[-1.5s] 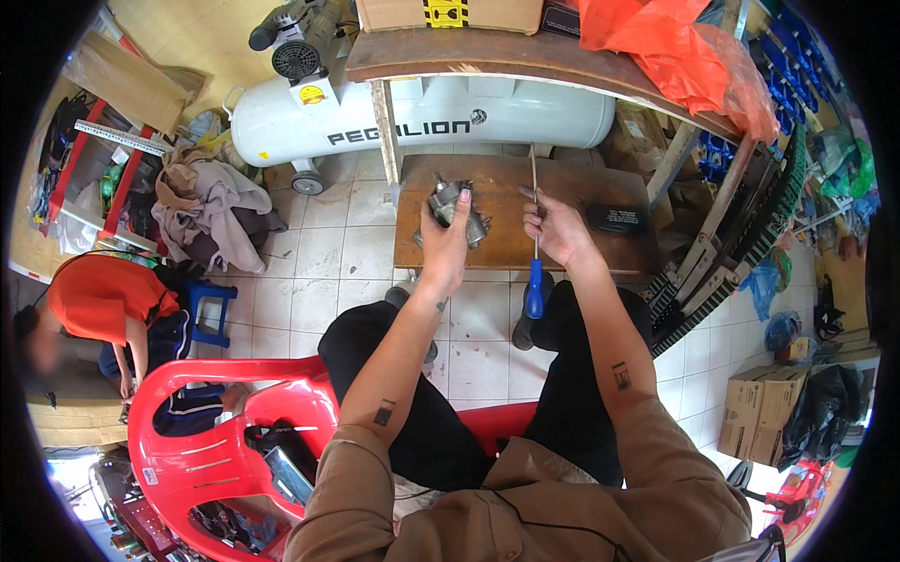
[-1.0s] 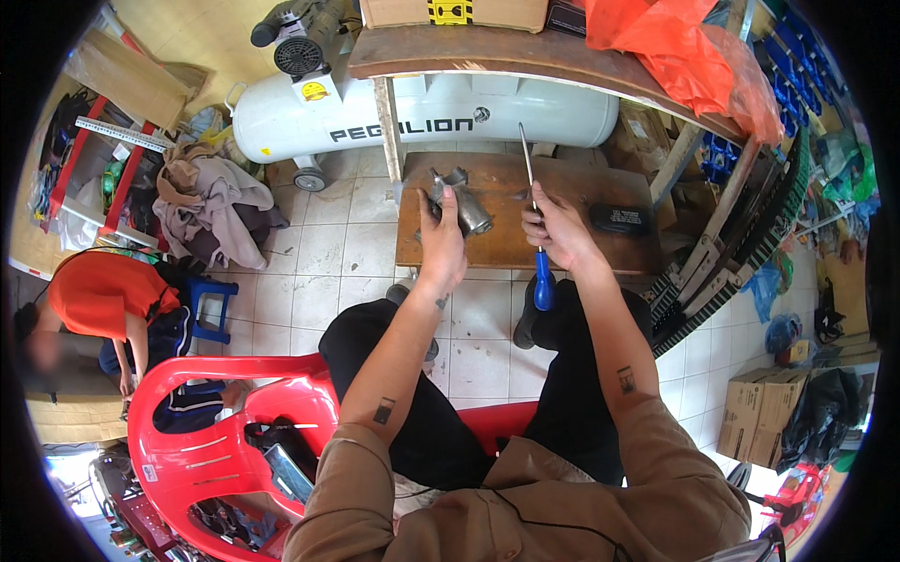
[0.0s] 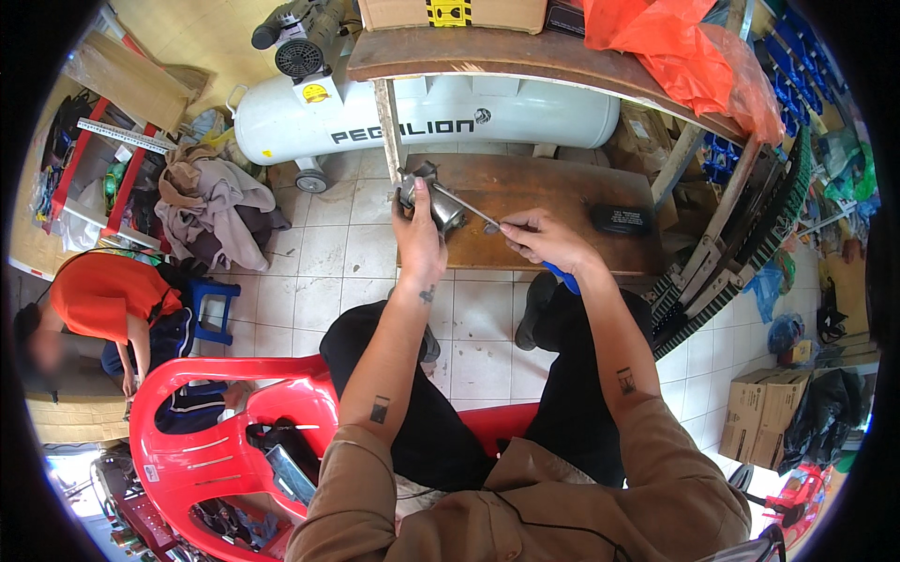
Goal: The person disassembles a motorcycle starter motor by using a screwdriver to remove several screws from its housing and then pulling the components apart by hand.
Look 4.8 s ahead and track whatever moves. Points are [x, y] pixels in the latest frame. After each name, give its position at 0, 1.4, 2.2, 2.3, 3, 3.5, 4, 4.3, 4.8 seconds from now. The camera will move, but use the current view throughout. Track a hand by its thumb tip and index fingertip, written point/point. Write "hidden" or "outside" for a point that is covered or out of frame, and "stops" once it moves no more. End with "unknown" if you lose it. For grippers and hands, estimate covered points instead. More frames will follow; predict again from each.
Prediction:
grey metal starter motor: [433, 201] [433, 205] [428, 212] stops
blue-handled screwdriver: [510, 233] [504, 249] [502, 240] [503, 236] [497, 247] stops
left hand: [420, 182]/[421, 179] [421, 183]/[416, 188] [412, 186]/[406, 192] [410, 188]/[404, 194] [408, 187]/[401, 196] [404, 189]/[398, 199] stops
right hand: [502, 230]/[493, 237] [488, 236]/[481, 251] [482, 235]/[482, 233] [484, 231]/[484, 227] [478, 234]/[483, 246] [472, 239]/[476, 239] [481, 234]/[485, 243] stops

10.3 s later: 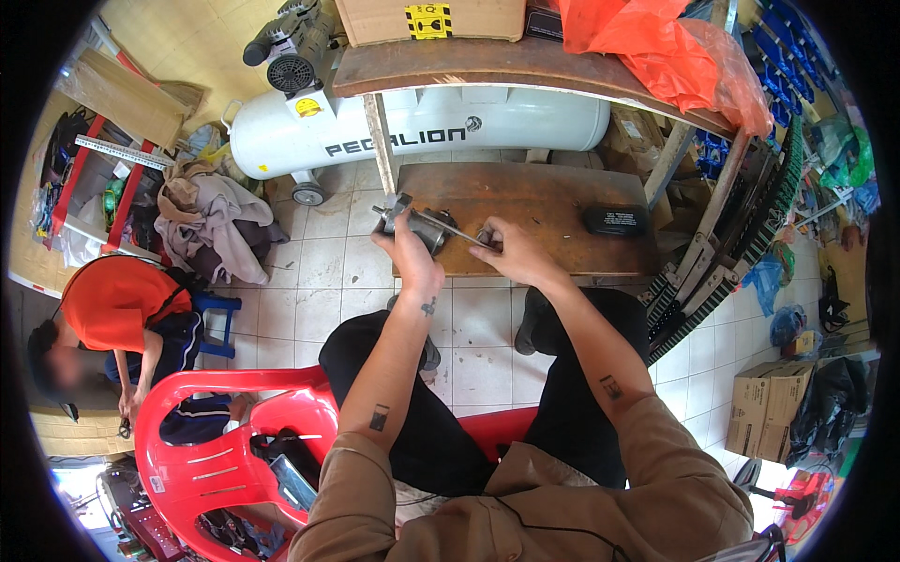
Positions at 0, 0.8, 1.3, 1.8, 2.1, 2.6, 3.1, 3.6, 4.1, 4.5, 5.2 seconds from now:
grey metal starter motor: [419, 226] [422, 224] [421, 224] [442, 232] [465, 244] [468, 247] [438, 232] [438, 234] [439, 234] [444, 227] [440, 224]
blue-handled screwdriver: [494, 251] [499, 246] [499, 246] [518, 221] [513, 231] [515, 230] [546, 225] [572, 216] [564, 222] [571, 200] [520, 201]
left hand: [403, 210]/[385, 215] [416, 204]/[398, 214] [415, 205]/[399, 216] [446, 213]/[425, 217] [475, 224]/[457, 222] [471, 221]/[455, 222] [412, 212]/[425, 208] [408, 217]/[428, 209] [409, 216]/[431, 207] [413, 212]/[433, 205] [407, 206]/[442, 200]
right hand: [472, 249]/[483, 241] [479, 236]/[482, 238] [483, 237]/[486, 238] [486, 238]/[498, 226] [484, 245]/[493, 229] [485, 240]/[496, 228] [526, 231]/[537, 228] [555, 222]/[570, 215] [546, 229]/[561, 222] [567, 178]/[560, 181] [516, 197]/[516, 194]

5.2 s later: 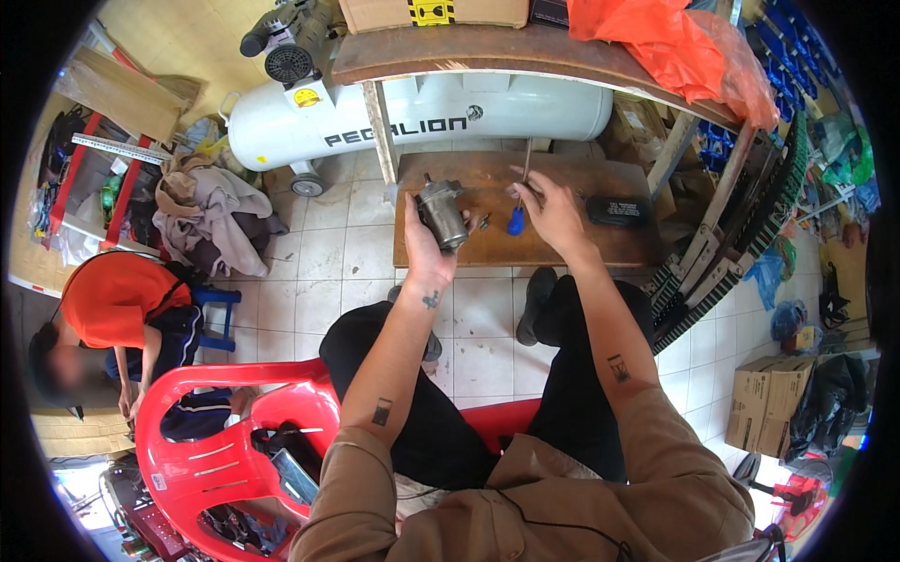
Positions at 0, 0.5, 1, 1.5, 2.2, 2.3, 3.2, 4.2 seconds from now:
grey metal starter motor: [442, 214] [463, 203] [451, 203] [417, 209] [421, 209] [421, 209] [415, 212] [410, 215]
blue-handled screwdriver: [523, 190] [522, 187] [515, 182] [500, 222] [499, 222] [499, 222] [485, 241] [483, 232]
left hand: [408, 195]/[444, 189] [432, 187]/[463, 178] [433, 185]/[448, 180] [397, 179]/[394, 180] [401, 178]/[400, 181] [401, 179]/[400, 182] [375, 185]/[394, 184] [362, 199]/[389, 189]
right hand: [519, 186]/[519, 183] [519, 189]/[523, 187] [510, 192]/[505, 185] [493, 225]/[489, 224] [491, 225]/[487, 222] [490, 224]/[487, 220] [480, 237]/[482, 254] [471, 235]/[475, 233]

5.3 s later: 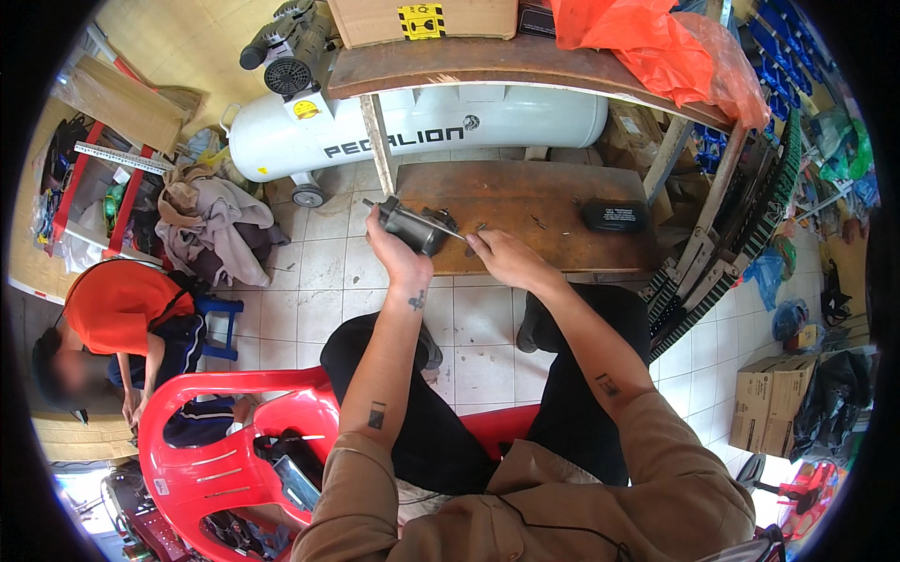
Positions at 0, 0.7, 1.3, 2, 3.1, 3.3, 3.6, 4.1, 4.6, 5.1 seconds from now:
left hand: [373, 209]/[388, 206] [375, 210]/[384, 208] [373, 210]/[387, 207] [377, 210]/[393, 206] [375, 211]/[392, 206] [373, 210]/[393, 205] [375, 212]/[393, 206] [376, 211]/[396, 205] [375, 211]/[395, 206] [412, 200]/[402, 204]

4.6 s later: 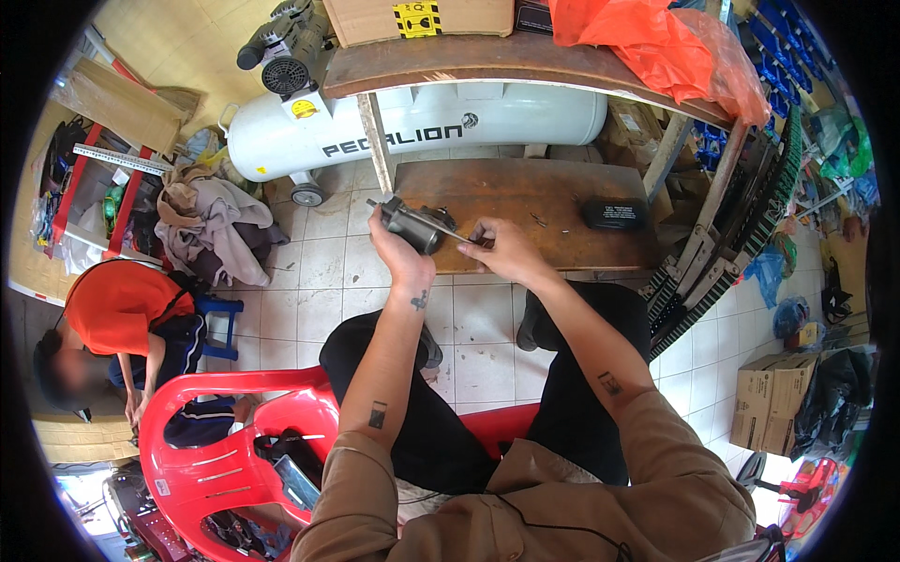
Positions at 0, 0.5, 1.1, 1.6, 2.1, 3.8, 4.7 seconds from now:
grey metal starter motor: [413, 225] [418, 223] [428, 223] [465, 241] [452, 236] [470, 243] [496, 208]
blue-handled screwdriver: [480, 247] [490, 241] [511, 223] [507, 226] [551, 194] [498, 244] hidden
small dark screw: hidden hidden hidden hidden [527, 202] [538, 218] hidden
left hand: [374, 210]/[394, 205] [411, 199]/[401, 202] [428, 201]/[420, 205] [473, 221]/[458, 217] [438, 210]/[442, 213] [478, 224]/[463, 229] [471, 208]/[474, 209]
right hand: [459, 240]/[471, 250] [467, 232]/[471, 241] [478, 237]/[488, 225] [474, 232]/[483, 217] [525, 207]/[536, 205] [479, 266]/[498, 250] [486, 233]/[508, 212]

